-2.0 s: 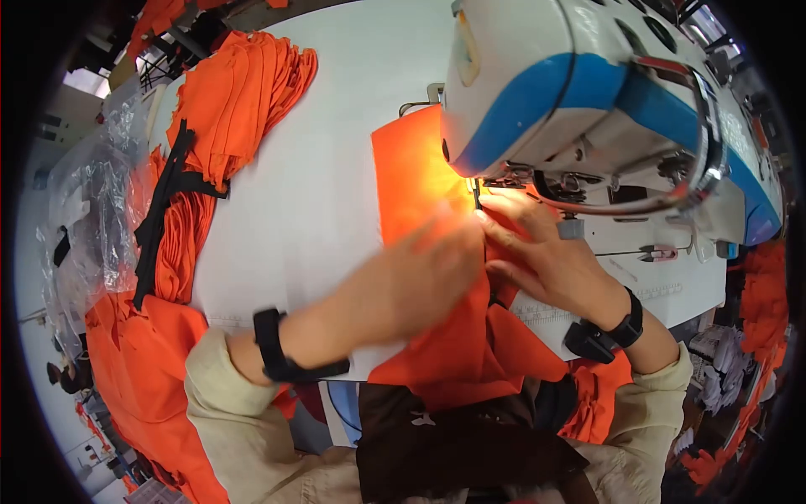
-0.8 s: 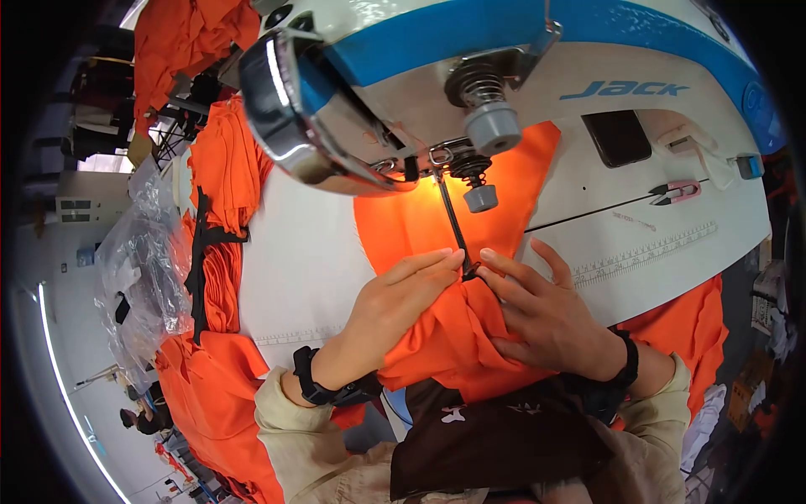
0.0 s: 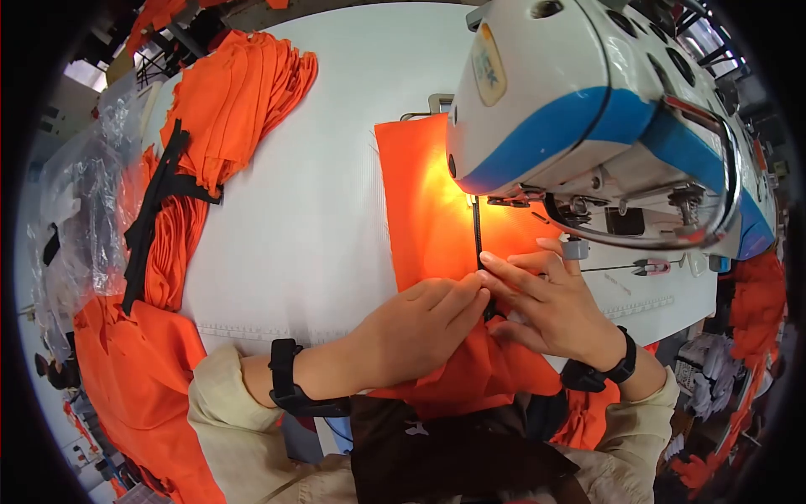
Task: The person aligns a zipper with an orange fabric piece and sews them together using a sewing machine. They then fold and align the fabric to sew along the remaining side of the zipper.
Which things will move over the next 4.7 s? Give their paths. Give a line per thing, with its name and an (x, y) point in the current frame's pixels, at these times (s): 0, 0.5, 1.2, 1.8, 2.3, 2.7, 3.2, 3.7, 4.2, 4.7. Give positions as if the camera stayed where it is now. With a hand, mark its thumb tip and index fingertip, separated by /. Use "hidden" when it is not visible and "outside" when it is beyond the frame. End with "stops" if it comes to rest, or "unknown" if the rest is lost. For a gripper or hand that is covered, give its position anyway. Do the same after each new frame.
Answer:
orange fabric piece with black zipper: (466, 262) (463, 252) (463, 262) (459, 235) (462, 226) (473, 229) (468, 233) (473, 231) (460, 228) (464, 228)
left hand: (453, 328)/(475, 299) (447, 316)/(467, 280) (434, 268)/(471, 233) (451, 297)/(476, 264) (448, 307)/(462, 289) (453, 302)/(487, 270) (453, 294)/(488, 263) (448, 296)/(479, 272) (451, 300)/(471, 273) (452, 300)/(472, 278)
right hand: (493, 330)/(484, 274) (497, 331)/(487, 275) (496, 284)/(480, 226) (499, 249)/(502, 234) (525, 212)/(524, 210) (516, 237)/(517, 235) (537, 385)/(524, 352) (610, 260)/(599, 234) (495, 261)/(487, 226) (507, 258)/(493, 229)

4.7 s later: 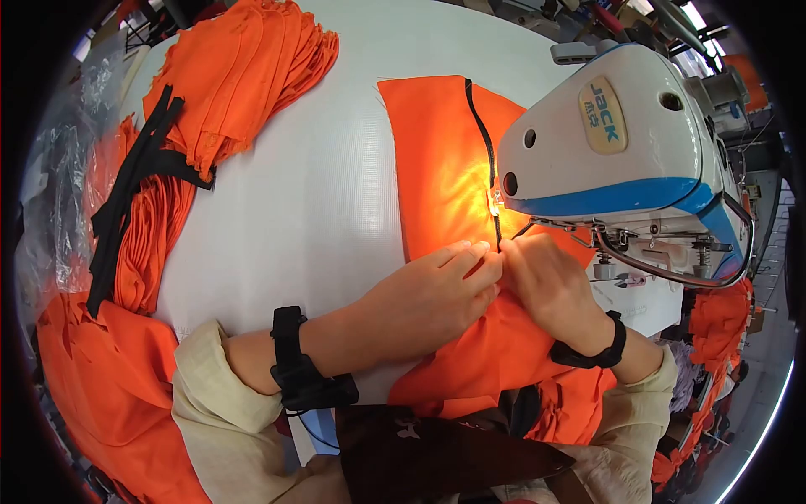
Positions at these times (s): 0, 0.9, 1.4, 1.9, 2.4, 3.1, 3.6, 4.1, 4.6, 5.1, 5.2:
orange fabric piece with black zipper: (476, 237) (477, 239) (493, 291) (542, 287) (529, 290) (490, 287) (482, 282) (477, 265) (474, 261) stops
left hand: (462, 307)/(482, 286) (451, 306)/(477, 290) (527, 408)/(509, 347) (644, 403)/(657, 363) (598, 439)/(605, 415) (510, 381)/(522, 343) (469, 292)/(496, 260) (448, 309)/(476, 272) (458, 313)/(481, 276) (453, 309)/(478, 280) (453, 311)/(475, 282)
right hand: (513, 267)/(506, 240) (523, 266)/(511, 228) (511, 292)/(497, 252) (520, 300)/(509, 262) (514, 298)/(502, 263) (516, 279)/(505, 255) (499, 296)/(492, 274) (504, 285)/(515, 268) (501, 289)/(506, 261) (491, 290)/(495, 259) (494, 291)/(498, 262)

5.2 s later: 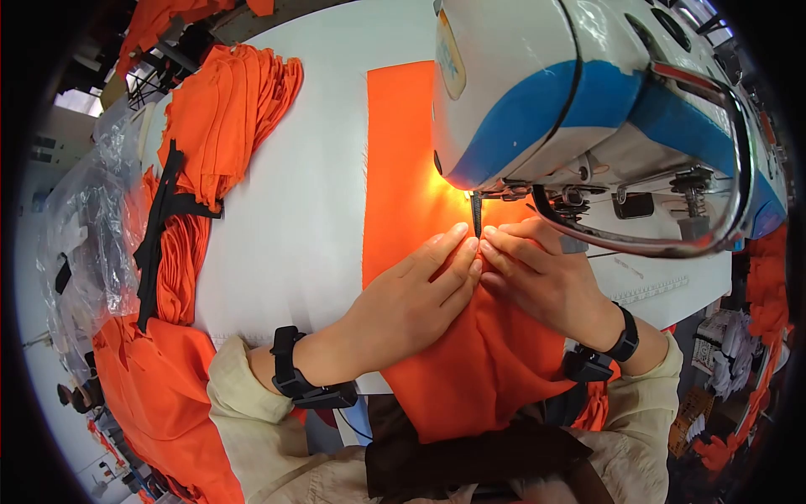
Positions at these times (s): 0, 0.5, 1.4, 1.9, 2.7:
left hand: (446, 301)/(466, 269) (444, 293)/(469, 258) (444, 279)/(469, 236) (448, 280)/(478, 242) (455, 286)/(479, 255)
right hand: (492, 276)/(488, 245) (493, 271)/(482, 240) (509, 250)/(502, 220) (541, 245)/(534, 230) (506, 255)/(482, 218)

